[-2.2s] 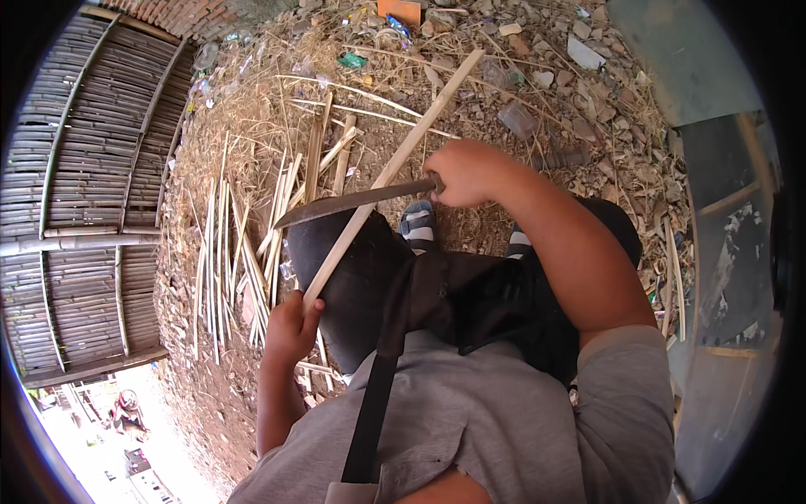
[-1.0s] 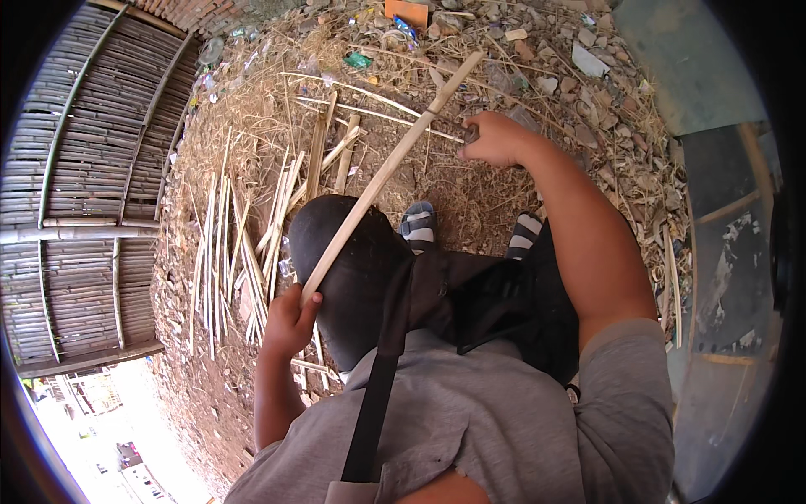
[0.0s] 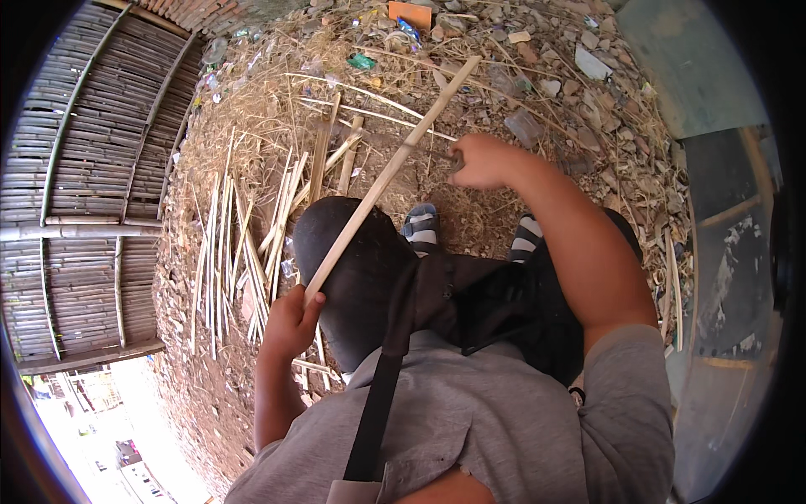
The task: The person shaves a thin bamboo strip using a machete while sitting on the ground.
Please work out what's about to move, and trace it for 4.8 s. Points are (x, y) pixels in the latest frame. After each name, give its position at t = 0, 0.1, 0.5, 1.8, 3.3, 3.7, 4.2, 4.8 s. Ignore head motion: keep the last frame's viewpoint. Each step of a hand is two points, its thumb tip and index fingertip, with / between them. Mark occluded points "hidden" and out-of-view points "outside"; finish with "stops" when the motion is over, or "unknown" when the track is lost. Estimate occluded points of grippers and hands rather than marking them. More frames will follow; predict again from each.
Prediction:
thin bamboo strip: (383, 180) (391, 184) (388, 178) (388, 164) (384, 169) (386, 173) stops
machete with dark blade: (405, 145) (384, 190) (387, 175) (442, 77) (426, 98) (423, 103) (430, 102) (399, 147)
right hand: (458, 181)/(458, 167) (455, 193)/(452, 175) (446, 199)/(447, 173) (468, 159)/(469, 144) (467, 153)/(469, 139) (469, 156)/(475, 143) (474, 157)/(477, 140) (459, 178)/(462, 161)

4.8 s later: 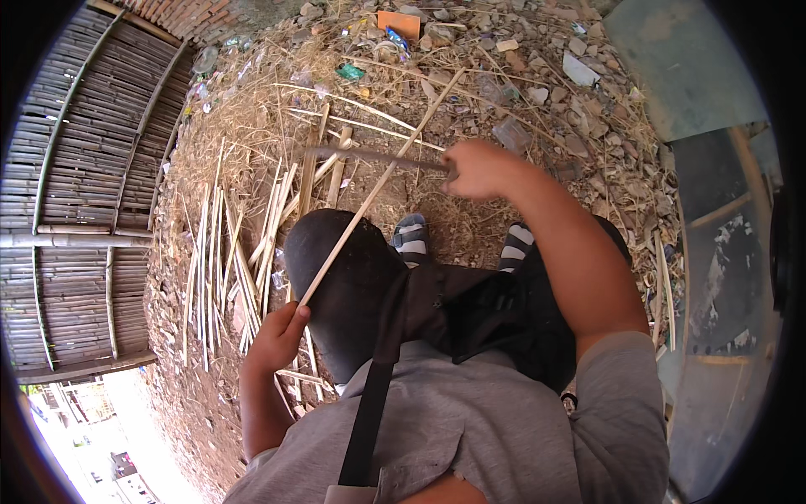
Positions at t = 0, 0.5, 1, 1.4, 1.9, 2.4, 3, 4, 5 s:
machete with dark blade: (388, 159) (368, 197) (366, 214) (368, 210) (401, 162) (410, 124) (391, 167) (372, 206) (393, 141)
right hand: (448, 189)/(451, 172) (437, 208)/(438, 191) (438, 217)/(435, 197) (439, 215)/(435, 196) (447, 199)/(447, 181) (449, 182)/(453, 165) (444, 200)/(444, 177) (446, 207)/(440, 190) (452, 181)/(453, 168)

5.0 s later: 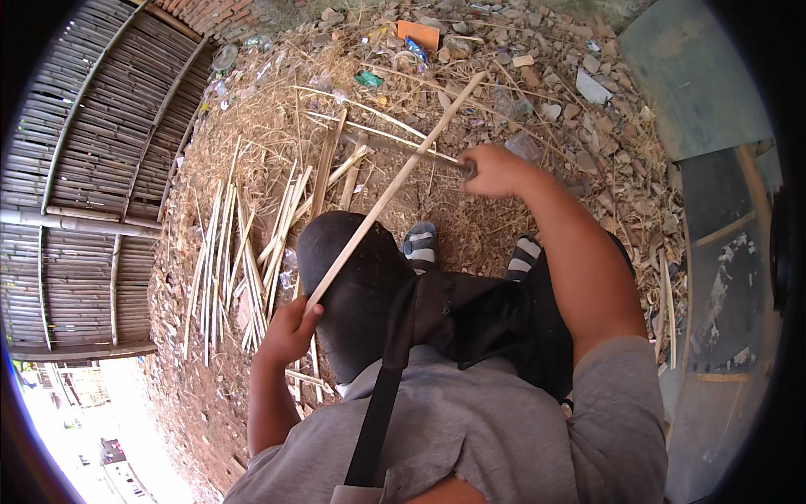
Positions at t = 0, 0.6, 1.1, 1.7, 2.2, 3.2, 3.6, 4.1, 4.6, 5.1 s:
thin bamboo strip: (392, 190) (390, 191) (391, 196) (387, 195) (387, 189) (391, 205) (390, 200) (395, 210) (391, 196) (398, 201)
machete with dark blade: (408, 150) (405, 151) (388, 186) (380, 229) (393, 177) (425, 149) (421, 149) (442, 143) (406, 143) (401, 171)
right hand: (463, 191)/(464, 179) (462, 193)/(465, 179) (454, 206)/(451, 191) (449, 226)/(450, 206) (447, 208)/(451, 185) (464, 194)/(466, 178) (460, 198)/(463, 184) (470, 188)/(474, 169) (467, 192)/(467, 174) (464, 198)/(467, 184)

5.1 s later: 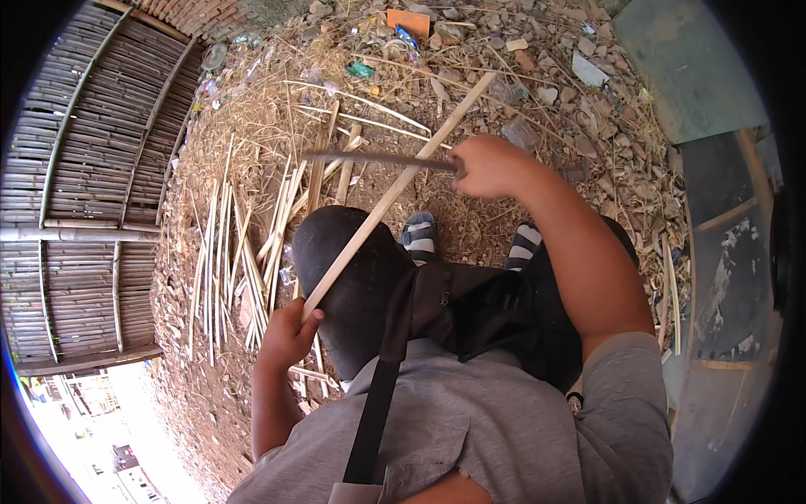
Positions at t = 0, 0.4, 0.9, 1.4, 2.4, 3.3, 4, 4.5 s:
machete with dark blade: (395, 160) (426, 132) (404, 132) (384, 173) (374, 205) (379, 194) (435, 112) (413, 127)
right hand: (462, 186)/(464, 171) (468, 176)/(474, 160) (465, 175)/(467, 156) (455, 194)/(452, 174) (446, 208)/(447, 188) (443, 213)/(443, 193) (466, 166)/(469, 143) (463, 168)/(467, 156)

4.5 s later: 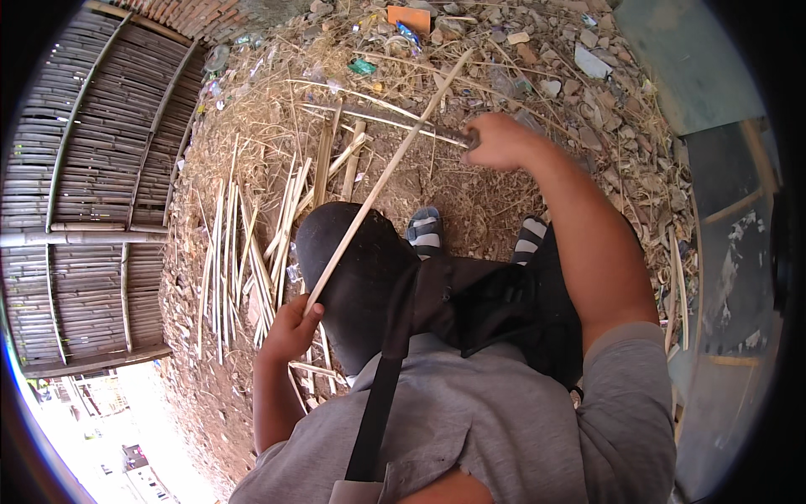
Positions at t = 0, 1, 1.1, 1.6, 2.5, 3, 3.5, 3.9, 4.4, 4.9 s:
machete with dark blade: (411, 123) (422, 117) (424, 121) (400, 135) (433, 99) (444, 84) (432, 111) (374, 210) (370, 206) (379, 173)
right hand: (463, 163)/(466, 150) (462, 166)/(464, 147) (463, 169)/(465, 146) (455, 176)/(461, 158) (467, 153)/(474, 137) (472, 146)/(482, 125) (467, 153)/(479, 136) (437, 212)/(440, 189) (439, 210)/(438, 187) (444, 193)/(450, 173)

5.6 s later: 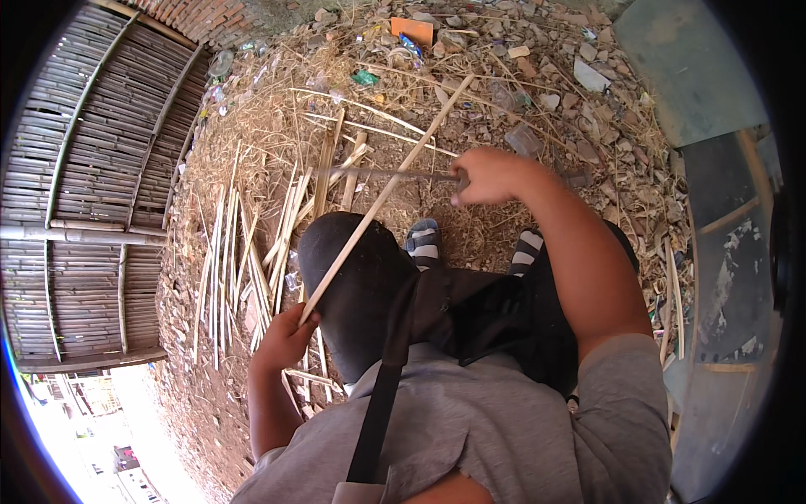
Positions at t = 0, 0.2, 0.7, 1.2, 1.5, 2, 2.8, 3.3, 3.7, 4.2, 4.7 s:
machete with dark blade: (398, 173) (429, 136) (433, 140) (424, 147) (411, 156) (391, 167) (390, 170) (386, 180) (437, 123) (447, 116) (447, 109)
right hand: (459, 200)/(460, 174) (463, 181)/(471, 154) (467, 179)/(471, 159) (462, 189)/(467, 174) (473, 183)/(477, 166) (451, 188)/(457, 173) (445, 198)/(449, 179) (447, 203)/(449, 185) (467, 171)/(471, 157) (468, 167)/(475, 149) (470, 162)/(478, 142)

